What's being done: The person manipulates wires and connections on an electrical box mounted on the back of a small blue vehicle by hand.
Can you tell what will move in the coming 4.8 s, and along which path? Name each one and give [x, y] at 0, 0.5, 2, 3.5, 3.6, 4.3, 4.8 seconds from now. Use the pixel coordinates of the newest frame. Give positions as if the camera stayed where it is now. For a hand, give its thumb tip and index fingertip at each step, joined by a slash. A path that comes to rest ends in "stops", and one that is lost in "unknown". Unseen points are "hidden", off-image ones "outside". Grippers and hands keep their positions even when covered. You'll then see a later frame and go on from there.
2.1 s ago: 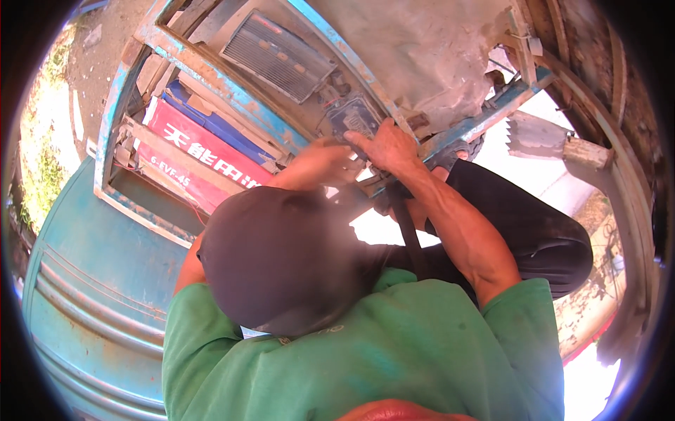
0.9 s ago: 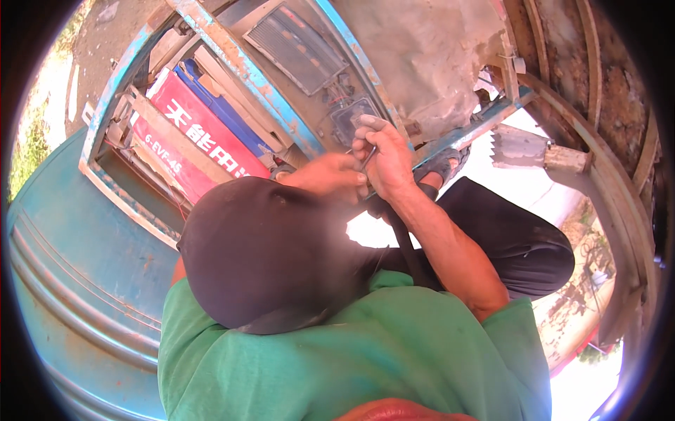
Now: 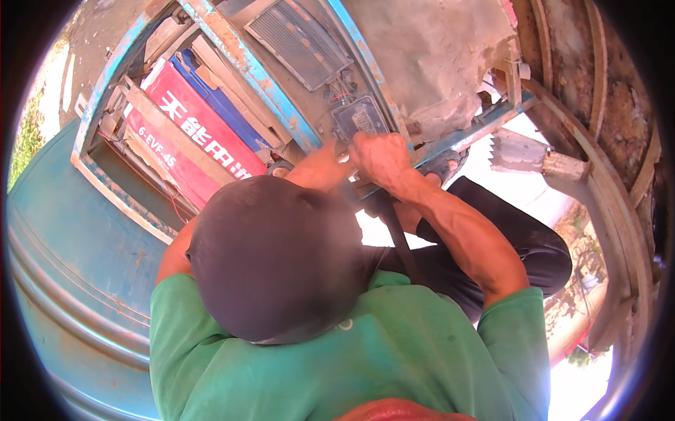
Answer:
small thin metal tool: [346, 154] hidden hidden hidden hidden [368, 119] [363, 122]
left hand: [354, 162]/[337, 152] [358, 152]/[342, 169] [347, 152]/[324, 139] [346, 161]/[346, 146] [346, 160]/[347, 146] stops
right hand: [352, 150]/[366, 149] [353, 154]/[358, 151] [349, 152]/[354, 151] [345, 151]/[354, 151] [345, 150]/[355, 151] [371, 135]/[382, 128] [355, 140]/[378, 127]

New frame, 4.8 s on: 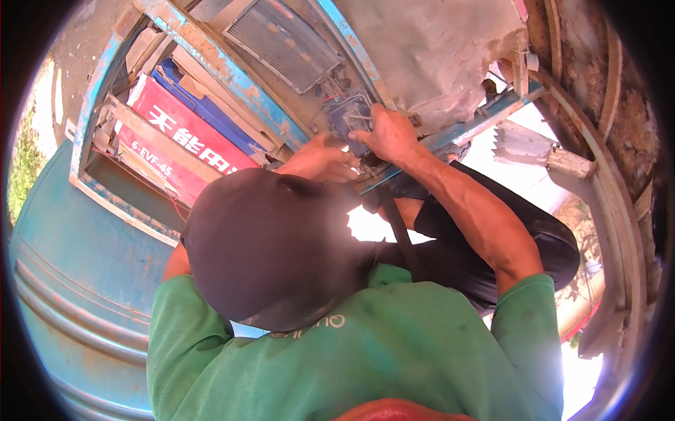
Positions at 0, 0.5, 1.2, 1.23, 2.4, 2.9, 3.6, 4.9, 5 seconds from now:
left hand: [347, 155]/[349, 142] [350, 145]/[353, 137] [321, 120]/[323, 89] [324, 118]/[330, 84] [335, 110]/[352, 86] [336, 115]/[349, 90] stops
right hand: [353, 137]/[376, 122] [354, 135]/[376, 120] [354, 135]/[378, 121] [354, 135]/[378, 121] [351, 136]/[373, 123] [338, 165]/[352, 158] [338, 164]/[340, 170] [332, 150]/[337, 139] [331, 151]/[336, 140]

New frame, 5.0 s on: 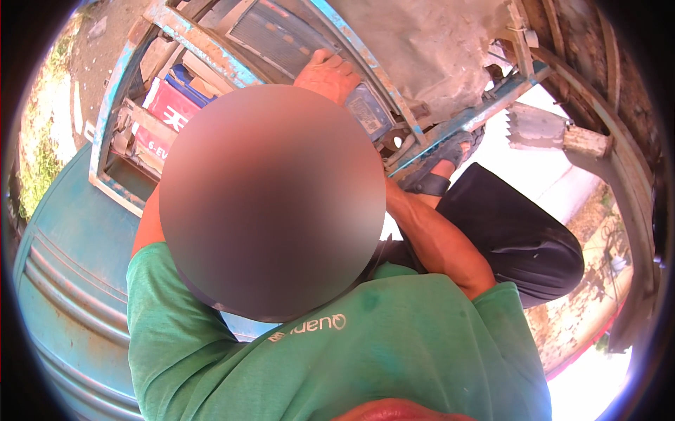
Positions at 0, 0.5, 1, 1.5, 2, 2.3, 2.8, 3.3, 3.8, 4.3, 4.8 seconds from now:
left hand: [342, 111]/[351, 83] [342, 112]/[357, 77] [343, 107]/[359, 79] [354, 106]/[365, 77] [356, 102]/[364, 77] [344, 108]/[366, 77] [325, 142]/[328, 120] [335, 161]/[336, 137] [337, 152]/[333, 132] [335, 121]/[334, 107] [344, 116]/[347, 87]
right hand: [341, 143]/[346, 134] [359, 146]/[370, 140] [364, 130]/[395, 110] [381, 116]/[389, 109] [377, 115]/[386, 108] [364, 128]/[386, 105] [359, 135]/[384, 108] [360, 135]/[385, 107] [359, 134]/[380, 102] stops

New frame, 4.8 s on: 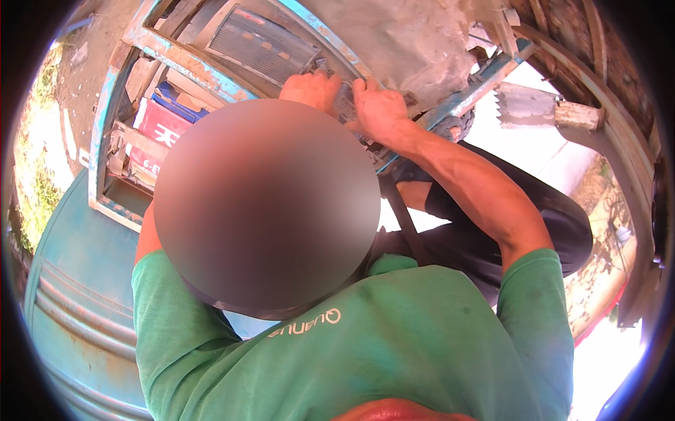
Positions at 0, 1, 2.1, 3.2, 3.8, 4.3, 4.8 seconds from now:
left hand: [330, 115]/[330, 86] [331, 117]/[331, 87] [331, 118]/[328, 88] [302, 110]/[299, 117] [324, 121]/[328, 120] [326, 124]/[331, 125] [325, 117]/[331, 115]
right hand: [348, 127]/[364, 95] [337, 160]/[339, 160] [328, 135]/[320, 133] [332, 133]/[328, 134] [327, 135]/[323, 136] [325, 132]/[319, 134] [326, 136]/[323, 139]

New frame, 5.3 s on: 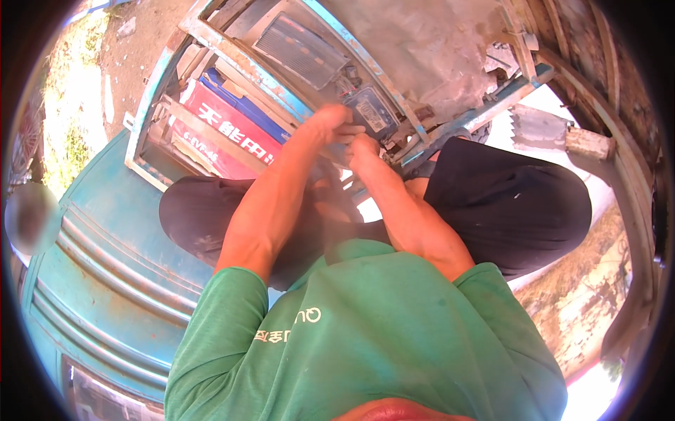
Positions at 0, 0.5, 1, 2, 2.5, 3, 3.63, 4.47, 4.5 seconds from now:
left hand: [351, 117]/[355, 117] [354, 121]/[359, 119] [354, 131]/[358, 120] [356, 133]/[358, 121] [352, 134]/[355, 129] [353, 132]/[358, 130] [351, 119]/[355, 119] stops

